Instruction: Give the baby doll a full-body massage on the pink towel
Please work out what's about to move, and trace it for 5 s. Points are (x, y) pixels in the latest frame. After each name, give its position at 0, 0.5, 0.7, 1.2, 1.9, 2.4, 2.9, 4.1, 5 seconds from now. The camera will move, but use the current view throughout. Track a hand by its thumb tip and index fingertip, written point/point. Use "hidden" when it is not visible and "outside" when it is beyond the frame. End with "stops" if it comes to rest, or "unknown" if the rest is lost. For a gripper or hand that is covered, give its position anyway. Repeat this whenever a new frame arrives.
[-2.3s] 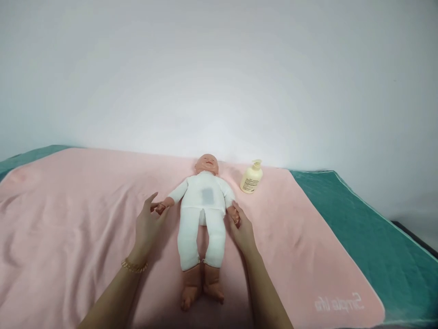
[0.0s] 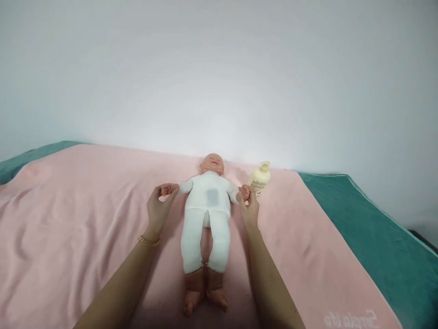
left hand: (176, 190)/(170, 187) (169, 212)/(168, 203) (169, 204)/(164, 194) (176, 165)/(173, 159) (190, 164)/(192, 165) (175, 172)/(169, 166) (170, 206)/(166, 198) (153, 184)/(154, 180) unknown
right hand: (241, 193)/(244, 184) (241, 222)/(244, 210) (244, 211)/(245, 202) (242, 174)/(239, 170) (236, 167)/(232, 168) (239, 181)/(243, 173) (238, 221)/(241, 207) (264, 195)/(262, 193) (263, 195)/(261, 195)

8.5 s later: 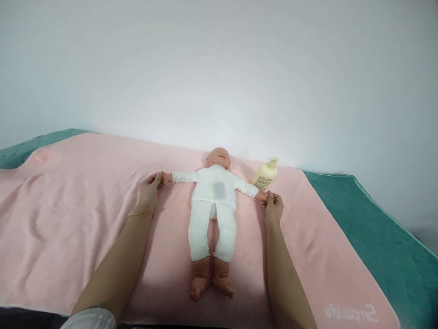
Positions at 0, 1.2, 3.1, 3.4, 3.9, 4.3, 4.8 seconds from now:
left hand: (163, 173)/(165, 174) (168, 175)/(165, 172) (184, 273)/(188, 248) (188, 255)/(195, 236) (209, 205)/(213, 194) (208, 213)/(214, 202) (189, 276)/(198, 258)
right hand: (270, 190)/(268, 195) (266, 189)/(268, 191) (271, 192)/(268, 194) (266, 190)/(266, 188) (229, 200)/(224, 191) (234, 197)/(232, 188) (269, 191)/(267, 194)

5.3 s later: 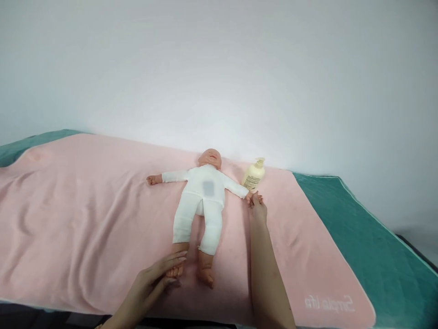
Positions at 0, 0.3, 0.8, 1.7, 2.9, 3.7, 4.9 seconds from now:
left hand: (173, 273)/(184, 257) (173, 240)/(180, 226) (195, 193)/(195, 183) (170, 247)/(176, 233) (181, 211)/(185, 200) (172, 230)/(178, 218) (165, 243)/(170, 230)
right hand: (256, 190)/(253, 194) (243, 189)/(247, 183) (217, 197)/(211, 187) unknown

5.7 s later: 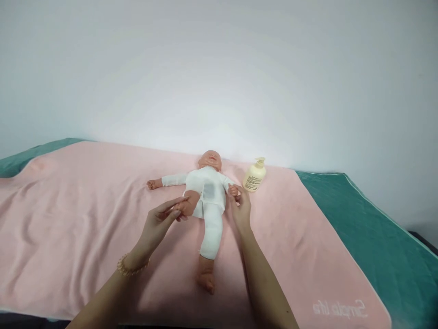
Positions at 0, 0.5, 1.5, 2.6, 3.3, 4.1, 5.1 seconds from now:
left hand: (181, 208)/(184, 198) (169, 270)/(177, 258) (187, 206)/(186, 196) (174, 277)/(178, 265) (179, 233)/(181, 221) (178, 217)/(180, 206) (165, 267)/(169, 253)
right hand: (231, 194)/(233, 185) (257, 191)/(255, 195) (217, 198)/(212, 188) (259, 191)/(255, 195) (231, 191)/(234, 183) (241, 188)/(243, 184) (252, 189)/(253, 189)

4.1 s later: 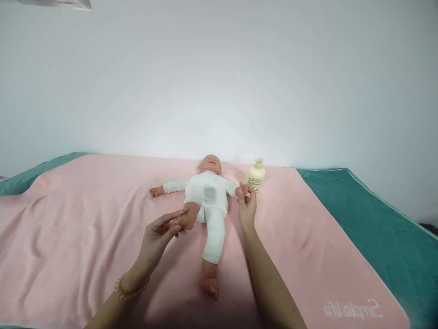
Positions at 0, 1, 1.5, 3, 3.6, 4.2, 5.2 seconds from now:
left hand: (180, 223)/(181, 212) (170, 274)/(173, 260) (184, 210)/(184, 201) (167, 295)/(173, 264) (159, 190)/(161, 190) (167, 174)/(168, 174) (172, 172)/(172, 171)
right hand: (241, 190)/(243, 186) (252, 190)/(253, 190) (216, 202)/(208, 194) (257, 209)/(267, 204) (202, 295)/(209, 262) (213, 272)/(210, 246) (218, 253)/(216, 227)

